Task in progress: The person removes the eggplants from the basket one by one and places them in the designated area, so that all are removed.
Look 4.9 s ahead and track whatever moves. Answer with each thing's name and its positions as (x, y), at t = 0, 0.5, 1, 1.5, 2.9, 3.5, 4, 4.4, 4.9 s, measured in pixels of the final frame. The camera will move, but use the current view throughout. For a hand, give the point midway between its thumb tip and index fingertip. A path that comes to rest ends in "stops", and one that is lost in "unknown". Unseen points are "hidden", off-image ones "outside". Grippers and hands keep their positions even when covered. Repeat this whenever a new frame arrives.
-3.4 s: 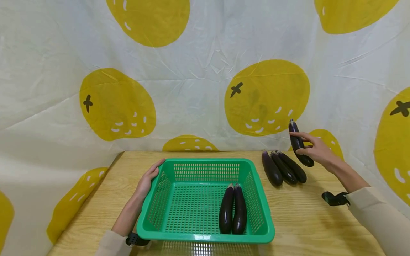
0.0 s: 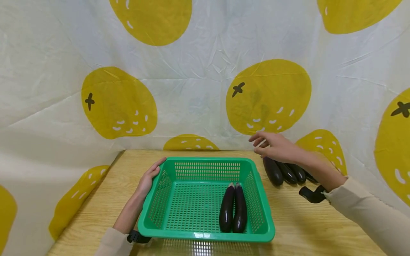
dark purple eggplant: (226, 208) (226, 208) (226, 208) (223, 212) (207, 204) (192, 213) (193, 213) (195, 207) (205, 180)
right hand: (255, 147) (232, 179) (232, 198) (224, 206) (211, 203) (191, 211) (187, 213) (190, 206) (203, 181)

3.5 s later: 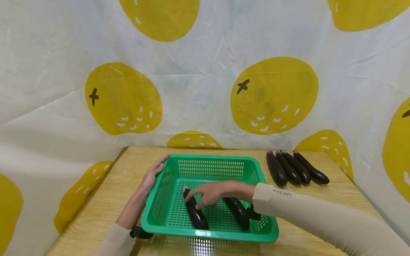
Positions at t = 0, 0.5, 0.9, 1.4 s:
dark purple eggplant: (195, 210) (196, 211) (198, 205) (209, 178)
right hand: (194, 208) (190, 210) (192, 203) (206, 179)

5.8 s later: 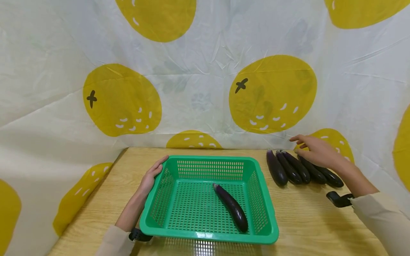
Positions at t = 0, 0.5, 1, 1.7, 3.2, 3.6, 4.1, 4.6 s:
dark purple eggplant: (233, 206) (233, 206) (233, 206) (233, 207) (229, 184) (245, 175) (278, 173) (295, 185)
right hand: (296, 146) (255, 152) (227, 176) (224, 199) (221, 179) (241, 166) (280, 163) (293, 173)

